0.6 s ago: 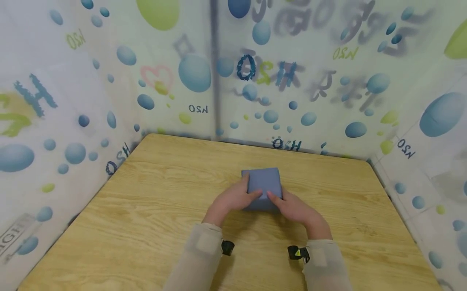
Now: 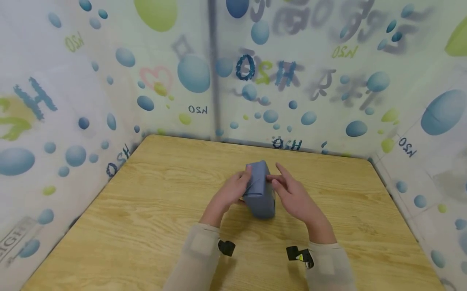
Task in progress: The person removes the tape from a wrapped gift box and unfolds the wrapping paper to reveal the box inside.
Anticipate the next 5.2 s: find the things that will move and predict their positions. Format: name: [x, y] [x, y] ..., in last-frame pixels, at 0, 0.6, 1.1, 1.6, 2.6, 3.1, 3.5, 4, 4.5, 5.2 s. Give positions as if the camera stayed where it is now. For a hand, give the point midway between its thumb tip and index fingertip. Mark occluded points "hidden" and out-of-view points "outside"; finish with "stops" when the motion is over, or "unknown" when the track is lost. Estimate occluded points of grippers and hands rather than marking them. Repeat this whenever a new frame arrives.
gift box wrapped in blue paper: [260, 190] [262, 193] [262, 198] [261, 196] [263, 201] stops
left hand: [248, 173] [248, 179] [246, 187] [251, 184] [259, 183] [257, 183] [257, 180] [257, 178] stops
right hand: [269, 172] [268, 186] [270, 192] [273, 194] [263, 197] stops

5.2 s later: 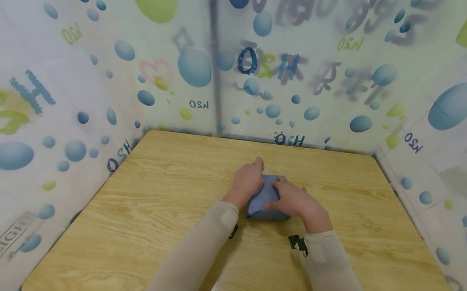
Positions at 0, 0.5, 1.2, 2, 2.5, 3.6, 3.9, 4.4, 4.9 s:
left hand: [256, 172] [256, 170] [264, 179] [257, 180] [261, 178] stops

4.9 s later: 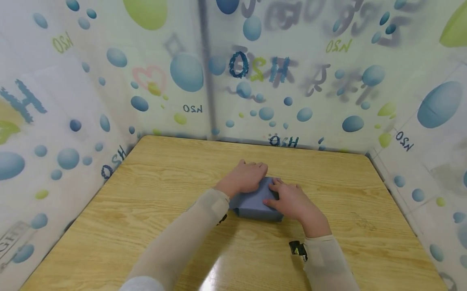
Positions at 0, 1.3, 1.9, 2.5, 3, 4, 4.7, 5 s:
gift box wrapped in blue paper: [258, 200] [257, 199] [257, 199] [254, 200] [260, 209] stops
left hand: [257, 178] [254, 173] [252, 168] [257, 180] [255, 188] [265, 187] stops

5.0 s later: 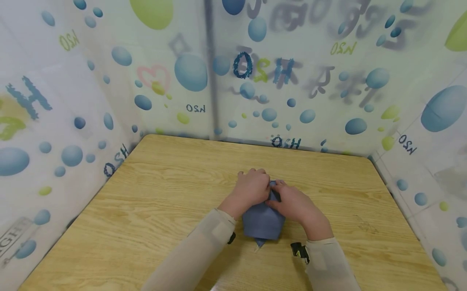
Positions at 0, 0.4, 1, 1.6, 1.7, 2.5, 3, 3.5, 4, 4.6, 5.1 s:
left hand: [265, 186] [264, 185] [264, 188] [264, 184] [263, 184] [264, 180] [263, 177] [265, 170] [255, 171] [247, 204] [245, 205]

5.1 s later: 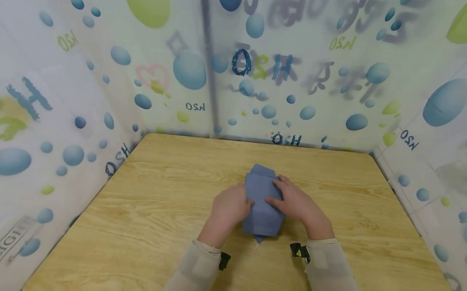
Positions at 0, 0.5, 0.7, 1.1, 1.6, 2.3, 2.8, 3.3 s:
gift box wrapped in blue paper: [263, 203] [262, 201] [261, 197] [264, 187] [264, 186] [264, 182] [265, 182] hidden
left hand: [244, 202] [243, 207] [239, 196] [246, 186] [247, 183] [250, 173] [250, 168] unknown
right hand: [266, 189] [266, 189] [271, 192] [272, 198] [273, 187] [270, 180] [272, 179] unknown

